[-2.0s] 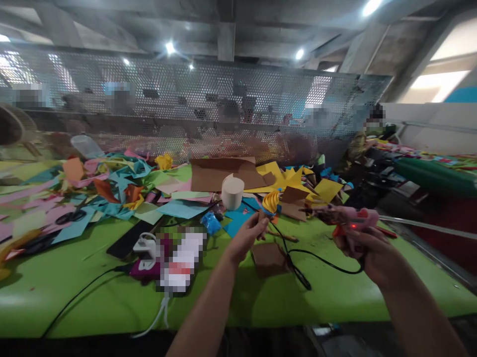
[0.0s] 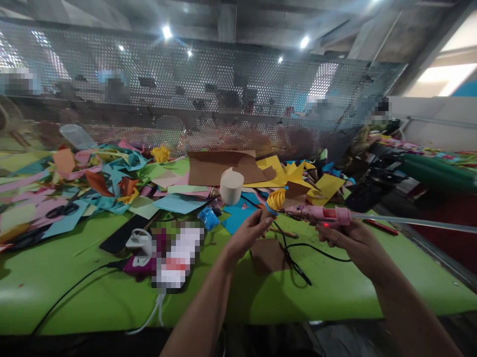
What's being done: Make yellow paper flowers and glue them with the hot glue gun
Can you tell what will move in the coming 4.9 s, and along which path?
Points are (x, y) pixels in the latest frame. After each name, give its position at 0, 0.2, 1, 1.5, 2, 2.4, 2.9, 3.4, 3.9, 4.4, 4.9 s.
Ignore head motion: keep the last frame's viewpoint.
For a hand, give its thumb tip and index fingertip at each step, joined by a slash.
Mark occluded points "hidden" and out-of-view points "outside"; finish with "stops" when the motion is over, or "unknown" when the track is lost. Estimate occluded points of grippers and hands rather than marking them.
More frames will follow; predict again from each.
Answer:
pink hot glue gun: (325, 215) (327, 215) (334, 211) (337, 211) (341, 209) (348, 209) (377, 240) (378, 253) stops
right hand: (316, 226)/(315, 230) (315, 226)/(315, 228) (316, 223)/(324, 235) (316, 224)/(322, 235) (316, 223)/(322, 235) (320, 224)/(323, 235) (354, 234)/(349, 244) unknown

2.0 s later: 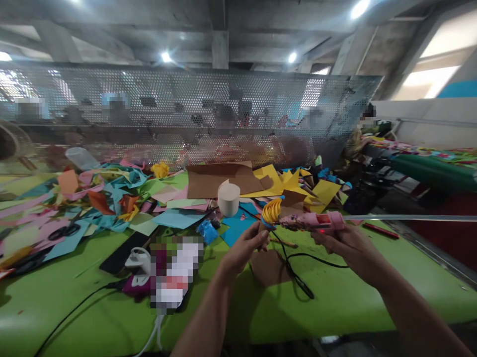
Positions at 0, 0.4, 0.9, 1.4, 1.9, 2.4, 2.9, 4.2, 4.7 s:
pink hot glue gun: (319, 221) (321, 222) (359, 246) (365, 258) stops
right hand: (309, 232)/(317, 244) (313, 233)/(319, 244) (352, 240)/(349, 251) unknown

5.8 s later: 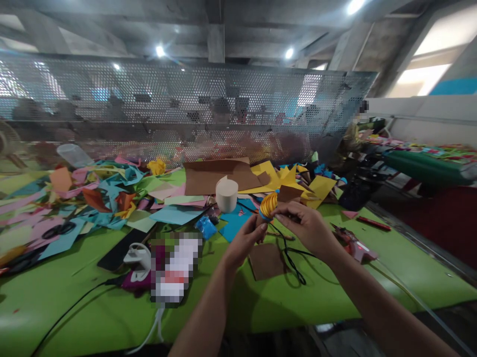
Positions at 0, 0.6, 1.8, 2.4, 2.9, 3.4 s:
yellow paper flower with blue base: (268, 206) (264, 205) (252, 206) (263, 204) (323, 158) (317, 171)
left hand: (269, 224)/(264, 228) (266, 223)/(267, 223) (263, 221)/(256, 215) (264, 224)/(258, 217) (260, 218)/(256, 218) (257, 216)/(255, 217)
right hand: (277, 215)/(272, 215) (266, 224)/(267, 213) (264, 229)/(262, 219) (267, 224)/(265, 221) (320, 171)/(321, 168) (323, 169)/(323, 166)

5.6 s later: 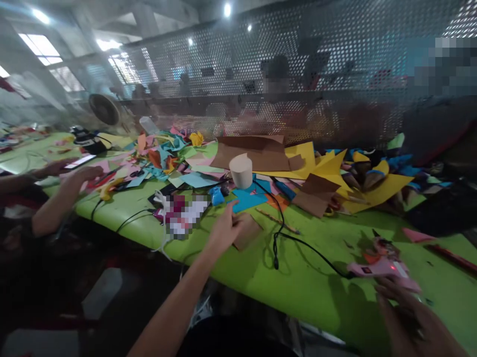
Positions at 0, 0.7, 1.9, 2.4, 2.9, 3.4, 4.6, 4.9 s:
yellow pencil: (277, 221) (277, 221) (304, 234) (271, 235) (294, 238) (289, 238) (289, 252) (288, 259)
small brown paper square: (245, 231) (238, 241) (236, 244) (237, 249) stops
left hand: (240, 223)/(240, 204) (239, 262)/(245, 243) (234, 259)/(244, 242) (236, 265)/(245, 250) (232, 259)/(243, 252) (233, 253)/(242, 249) stops

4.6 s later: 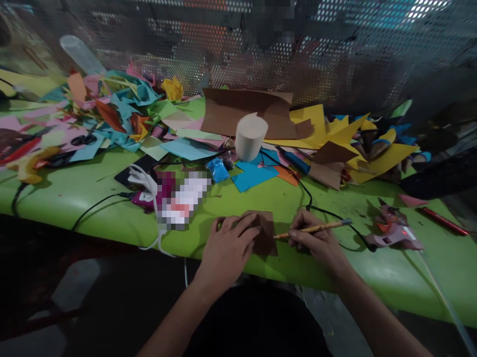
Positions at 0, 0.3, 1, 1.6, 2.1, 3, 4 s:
yellow pencil: (312, 229) (312, 237) (310, 216) (310, 224) (314, 246) (305, 216) (313, 244)
right hand: (288, 230)/(295, 234) (288, 239)/(295, 244) (287, 211)/(292, 215) (285, 222)/(292, 228) (289, 247)/(296, 254) (283, 211)/(287, 216) (287, 241)/(294, 249)

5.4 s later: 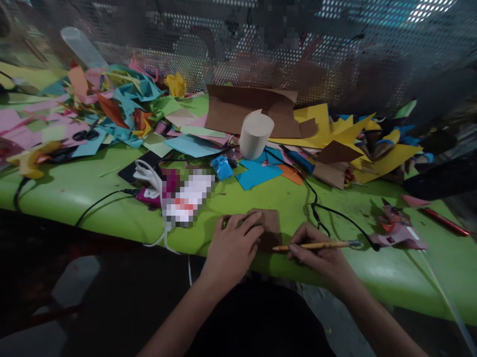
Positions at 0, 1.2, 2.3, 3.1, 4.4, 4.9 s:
yellow pencil: (316, 246) (305, 215) (304, 213) (312, 251) (310, 246) (295, 213)
left hand: (256, 238)/(264, 231) (257, 237)/(261, 229) (252, 239)/(261, 230) (249, 239)/(262, 229) (248, 238)/(254, 237) (251, 239)/(254, 235)
right hand: (288, 242)/(295, 250) (281, 214)/(286, 219) (278, 209)/(284, 213) (285, 246)/(291, 254) (281, 241)/(288, 248) (272, 209)/(278, 214)

